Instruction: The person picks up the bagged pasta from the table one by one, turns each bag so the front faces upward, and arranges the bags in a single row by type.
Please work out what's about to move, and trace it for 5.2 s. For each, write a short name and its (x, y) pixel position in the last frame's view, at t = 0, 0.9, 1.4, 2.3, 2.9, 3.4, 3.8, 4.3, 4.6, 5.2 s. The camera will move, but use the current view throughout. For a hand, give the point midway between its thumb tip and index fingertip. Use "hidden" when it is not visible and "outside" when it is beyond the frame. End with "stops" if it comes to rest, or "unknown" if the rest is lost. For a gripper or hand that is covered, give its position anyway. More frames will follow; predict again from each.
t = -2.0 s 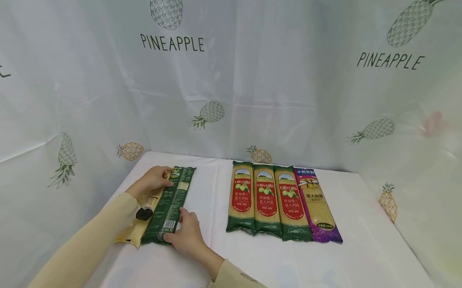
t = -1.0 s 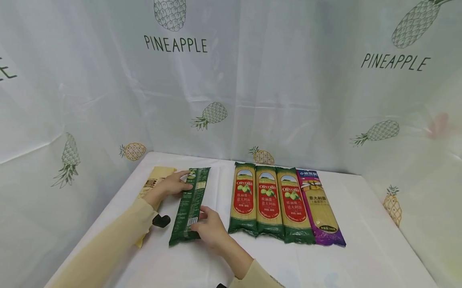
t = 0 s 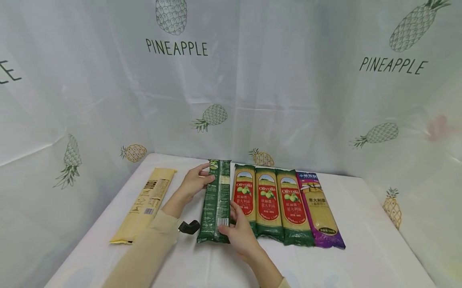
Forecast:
green Olivoila pasta bag: (217, 201) (219, 198) (221, 196) (223, 192) (223, 191) (222, 192) (221, 192) (219, 190) stops
left hand: (212, 171) (216, 172) (226, 173) (215, 170) (216, 173) (214, 176) stops
right hand: (224, 215) (225, 213) (226, 212) (230, 205) (229, 209) (228, 207) (227, 207) (229, 208) (227, 209) (223, 207)

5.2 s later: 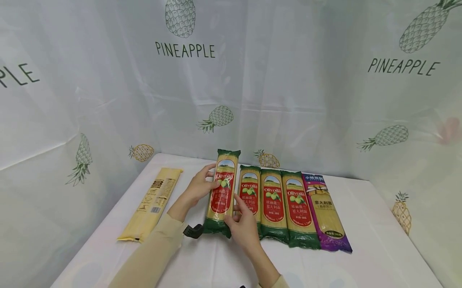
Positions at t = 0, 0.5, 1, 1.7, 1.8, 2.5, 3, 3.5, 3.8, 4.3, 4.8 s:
left hand: (218, 173) (218, 173) (222, 177) (222, 180) (222, 180) (221, 182) (221, 182) (222, 183) (222, 183) (222, 182) (216, 182)

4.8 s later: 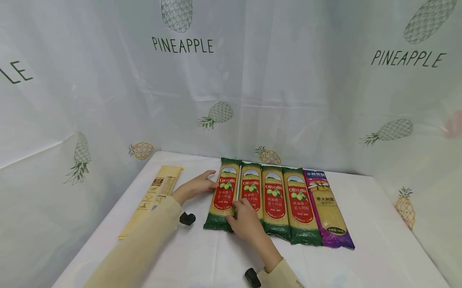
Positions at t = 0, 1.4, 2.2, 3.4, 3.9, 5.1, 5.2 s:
yellow pasta bag: (153, 202) (153, 202) (152, 203) (193, 194) (227, 190) (242, 188) (243, 188)
left hand: (217, 180) (154, 174) (157, 177) (192, 162) (225, 156) (237, 159) (237, 158)
right hand: (229, 212) (169, 217) (155, 223) (197, 211) (232, 209) (250, 206) (251, 205)

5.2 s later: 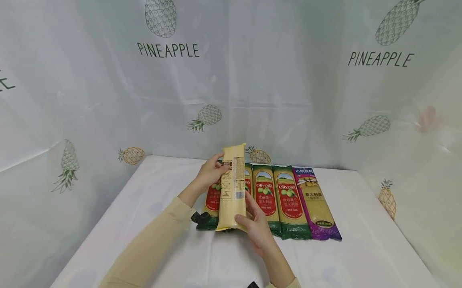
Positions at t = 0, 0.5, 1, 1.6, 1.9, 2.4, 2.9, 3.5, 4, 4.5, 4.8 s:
yellow pasta bag: (233, 187) (233, 186) (237, 183) (242, 180) (243, 179) (244, 179) (244, 180) (240, 182) stops
left hand: (227, 159) (234, 162) (243, 162) (238, 160) (237, 158) (240, 158) (242, 157) (236, 157) (235, 157) (234, 160) (232, 161)
right hand: (241, 204) (240, 204) (241, 202) (243, 199) (253, 199) (251, 202) (252, 200) (251, 199) (249, 203) stops

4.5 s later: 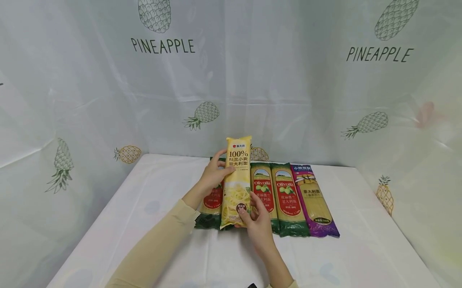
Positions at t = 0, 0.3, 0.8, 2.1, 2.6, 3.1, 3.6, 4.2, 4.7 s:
yellow pasta bag: (237, 182) (236, 183) (225, 186) (189, 189) (185, 191) (185, 191) (188, 191) stops
left hand: (231, 158) (230, 159) (221, 161) (186, 167) (184, 172) stops
right hand: (246, 202) (245, 202) (232, 206) (192, 207) (188, 209) (188, 210) (189, 211) stops

